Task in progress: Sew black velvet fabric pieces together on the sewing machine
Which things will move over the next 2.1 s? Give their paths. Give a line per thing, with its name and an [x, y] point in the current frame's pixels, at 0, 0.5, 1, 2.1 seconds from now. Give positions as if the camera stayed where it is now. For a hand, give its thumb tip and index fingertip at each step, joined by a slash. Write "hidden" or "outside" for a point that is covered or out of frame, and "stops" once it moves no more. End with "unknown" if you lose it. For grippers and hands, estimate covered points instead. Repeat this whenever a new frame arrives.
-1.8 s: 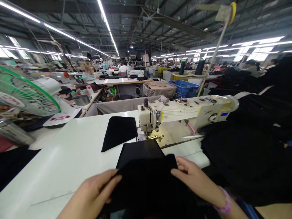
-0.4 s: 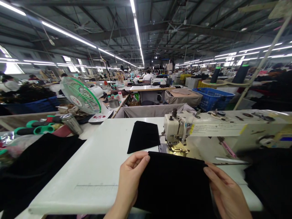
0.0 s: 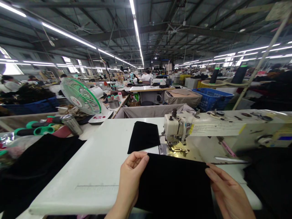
black velvet fabric piece: [173, 187] [175, 186] [174, 183] [157, 176]
left hand: [149, 156]/[146, 158] [147, 157]/[138, 155] [143, 154]/[136, 152] [168, 146]/[167, 143]
right hand: [207, 169]/[207, 165] [206, 165]/[205, 165] [204, 166]/[208, 167] [192, 200]/[183, 198]

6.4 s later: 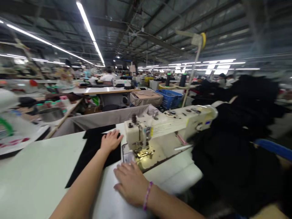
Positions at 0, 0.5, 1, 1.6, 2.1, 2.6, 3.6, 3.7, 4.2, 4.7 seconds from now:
black velvet fabric piece: [94, 155] [99, 152] stops
black velvet fabric piece: hidden [235, 163] [261, 160] [210, 205] [166, 166] outside [141, 207] [141, 206] [142, 207] [139, 210]
right hand: [112, 187]/[111, 174] [217, 156]/[219, 149] [238, 160]/[232, 161] [214, 156]/[209, 154] [255, 153]/[246, 150] [174, 190]/[175, 198] [164, 169]/[163, 164] [165, 168]/[165, 163] [167, 166]/[167, 161] [165, 165]/[164, 162]

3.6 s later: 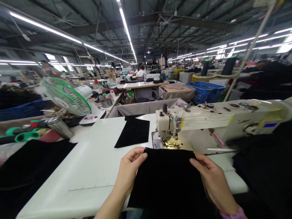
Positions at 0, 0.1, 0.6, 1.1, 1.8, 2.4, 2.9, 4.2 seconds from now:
black velvet fabric piece: [167, 181] [165, 182] [162, 186] [169, 185] [179, 179] [154, 185] [156, 186] [152, 143]
left hand: [147, 154]/[145, 151] [144, 153]/[144, 152] [144, 154]/[141, 154] [141, 153]/[134, 150] [142, 156]/[130, 157] [155, 142]/[156, 141] [160, 146]/[160, 146] [162, 170]/[171, 166]
right hand: [191, 159]/[190, 155] [193, 158]/[192, 154] [195, 157]/[195, 153] [193, 155]/[192, 153] [191, 152]/[195, 151] [177, 200]/[179, 195] [188, 199]/[181, 202] [175, 169]/[168, 166]

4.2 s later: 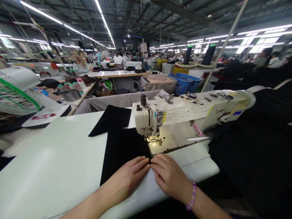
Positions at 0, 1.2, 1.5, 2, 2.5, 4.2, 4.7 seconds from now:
black velvet fabric piece: [124, 152] [109, 140] [99, 141] [107, 139] stops
black velvet fabric piece: hidden [256, 153] [260, 157] [269, 165] [287, 167] outside [150, 183]
left hand: [142, 175]/[152, 167] [135, 146]/[138, 138] [127, 151]/[133, 145] [174, 210]/[184, 204] [175, 195]/[188, 179] outside [132, 156]/[133, 155]
right hand: [156, 171]/[149, 169] [231, 153]/[232, 155] unknown

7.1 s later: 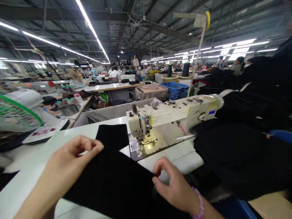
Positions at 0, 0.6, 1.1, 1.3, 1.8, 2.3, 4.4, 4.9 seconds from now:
black velvet fabric piece: [116, 186] [125, 188] [125, 180] [125, 180] [124, 165] [122, 148] [111, 138] [111, 138]
left hand: [104, 147]/[87, 153] [135, 149]/[135, 148] [140, 140]/[137, 142] [139, 142]/[137, 142] [141, 192]/[152, 181] [138, 160]/[144, 157] unknown
right hand: [155, 179]/[156, 176] [158, 196]/[152, 201] [158, 187]/[150, 189] [158, 187]/[150, 189] [154, 178]/[147, 180] [147, 156]/[142, 158] [220, 145]/[221, 142] [220, 138]/[224, 137]

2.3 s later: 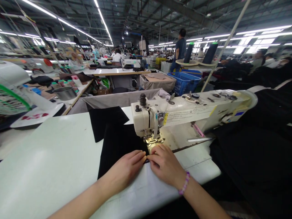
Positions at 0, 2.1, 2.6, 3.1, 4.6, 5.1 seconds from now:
black velvet fabric piece: [122, 149] [109, 135] stops
black velvet fabric piece: hidden [270, 164] [274, 164] outside outside [140, 175]
right hand: [152, 160]/[147, 161] [250, 158]/[250, 153] [254, 150]/[258, 149] outside unknown

